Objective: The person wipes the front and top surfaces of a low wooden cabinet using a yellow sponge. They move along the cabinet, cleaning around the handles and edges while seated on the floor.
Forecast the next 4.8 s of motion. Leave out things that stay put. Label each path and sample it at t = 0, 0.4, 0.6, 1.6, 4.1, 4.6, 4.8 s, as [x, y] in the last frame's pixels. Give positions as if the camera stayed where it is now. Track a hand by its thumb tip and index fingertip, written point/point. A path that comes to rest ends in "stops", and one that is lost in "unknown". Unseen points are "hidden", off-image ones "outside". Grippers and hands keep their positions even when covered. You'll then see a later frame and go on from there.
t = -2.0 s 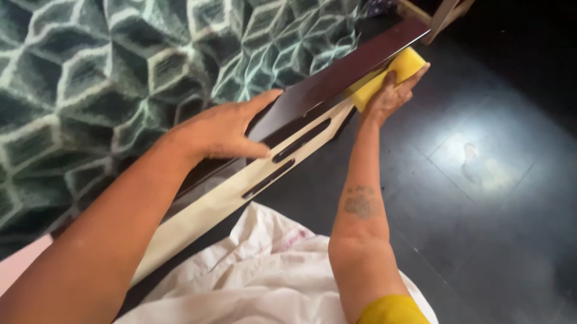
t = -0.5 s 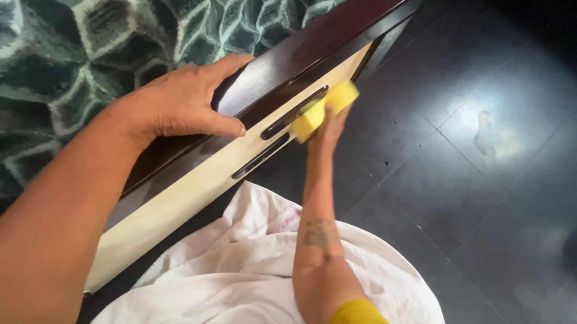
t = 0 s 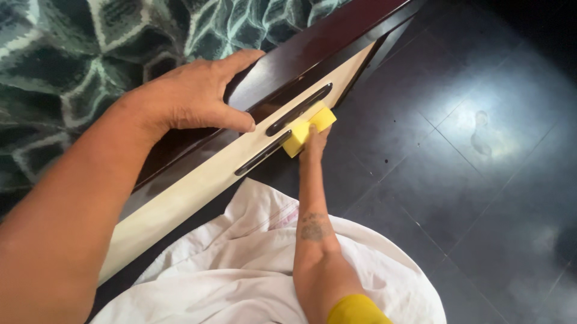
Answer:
yellow sponge: [308, 128] [332, 104] [317, 123] [304, 218] [140, 236] [44, 313] outside
left hand: [245, 131]/[260, 55] [246, 132]/[262, 55] [250, 133]/[266, 53] [243, 174]/[247, 164] unknown
right hand: [314, 122]/[332, 113] [331, 109]/[359, 95] [321, 123]/[341, 110] [305, 228]/[280, 216] [148, 248]/[133, 250] [47, 322]/outside outside

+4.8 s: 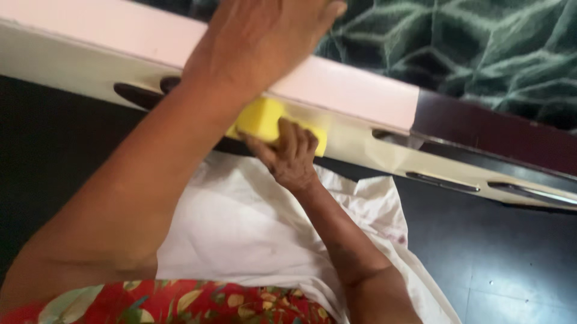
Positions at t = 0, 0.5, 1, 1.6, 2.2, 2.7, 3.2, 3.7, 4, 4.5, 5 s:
yellow sponge: [278, 129] [324, 147] [311, 142] [348, 138] [380, 141] [366, 168] [410, 191] [414, 178] [374, 180] [387, 179] [489, 211]
right hand: [260, 134]/[249, 130] [308, 158]/[291, 145] [300, 154]/[289, 145] [329, 150]/[312, 141] [361, 157]/[343, 146] [351, 175]/[342, 166] [408, 201]/[425, 176] [419, 177]/[438, 171] [378, 184]/[388, 162] [402, 177]/[403, 167] [485, 207]/[501, 188]

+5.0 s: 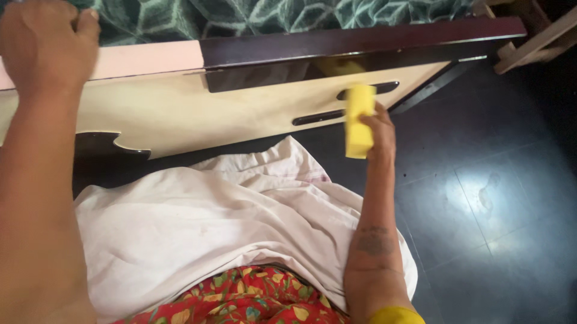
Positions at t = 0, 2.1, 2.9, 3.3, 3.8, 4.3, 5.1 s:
yellow sponge: [360, 120] [396, 105] [331, 103] [221, 123] [299, 86] [488, 52] [434, 30]
left hand: [83, 20]/[73, 32] [90, 38]/[88, 51] [87, 8]/[76, 22] [90, 5]/[81, 20] [93, 0]/[83, 21] [93, 8]/[76, 23] [105, 3]/[91, 20]
right hand: [353, 118]/[359, 99] [400, 104]/[410, 98] [320, 105]/[352, 92] [215, 139]/[233, 105] [308, 106]/[294, 81] [479, 65]/[500, 35] [432, 34]/[441, 1]

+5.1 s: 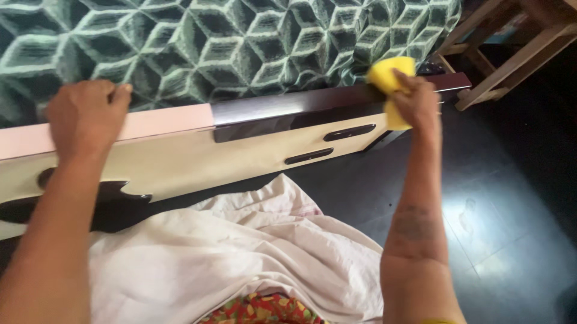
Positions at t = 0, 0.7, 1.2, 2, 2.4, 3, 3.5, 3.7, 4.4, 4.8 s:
yellow sponge: [395, 90] [169, 130] [238, 116] [161, 108] [224, 112] outside [84, 135] [24, 130] outside outside
left hand: [128, 86]/[115, 98] [57, 78]/[95, 101] outside outside outside outside [134, 152]/[74, 98] [78, 138]/outside outside outside
right hand: [394, 93]/[397, 69] [193, 142]/[149, 122] [254, 132]/[221, 107] [181, 124]/[136, 93] [230, 127]/[206, 96] outside [202, 77]/[217, 83] [215, 78]/[232, 77] [203, 75]/[218, 71] [205, 75]/[218, 71]

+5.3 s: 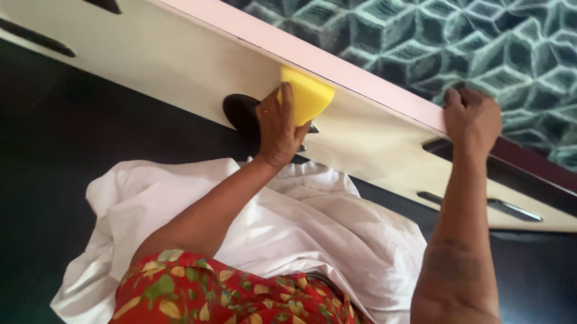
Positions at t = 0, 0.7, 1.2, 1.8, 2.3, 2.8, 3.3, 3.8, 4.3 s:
yellow sponge: [303, 96] [324, 105] [397, 133] [340, 148] [349, 159] [305, 130] [246, 94] [207, 106] [165, 58]
left hand: [310, 118]/[284, 83] [287, 110]/[300, 92] [242, 95]/[249, 93] [245, 100]/[246, 106] [238, 94]/[244, 106] [180, 77]/[197, 75] [138, 73]/[167, 59] [115, 86]/[142, 70] [108, 94]/[127, 76]
right hand: [453, 91]/[458, 90] [304, 122]/[320, 98] [372, 148]/[393, 131] [323, 153]/[324, 147] [339, 171]/[325, 157] [302, 142]/[285, 122] [242, 106]/[223, 80] [191, 137]/[183, 104] [150, 78]/[131, 54]

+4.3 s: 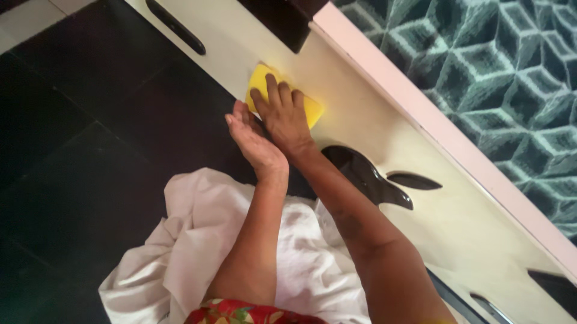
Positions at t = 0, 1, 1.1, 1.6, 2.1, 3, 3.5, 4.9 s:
yellow sponge: [284, 97] [427, 177] [441, 194] [516, 274] outside [339, 46] [528, 204] outside
left hand: [226, 122]/[239, 101] [310, 125]/[307, 105] [341, 143]/[323, 111] [376, 212]/[390, 172] [359, 203]/[379, 173] [361, 195]/[364, 162] [437, 241]/[459, 205] [522, 202]/[485, 194]
right hand: [262, 111]/[255, 87] [410, 184]/[398, 157] [428, 205]/[413, 178] [501, 283]/[504, 256] outside [334, 71]/[328, 12] [506, 223]/[554, 185] outside

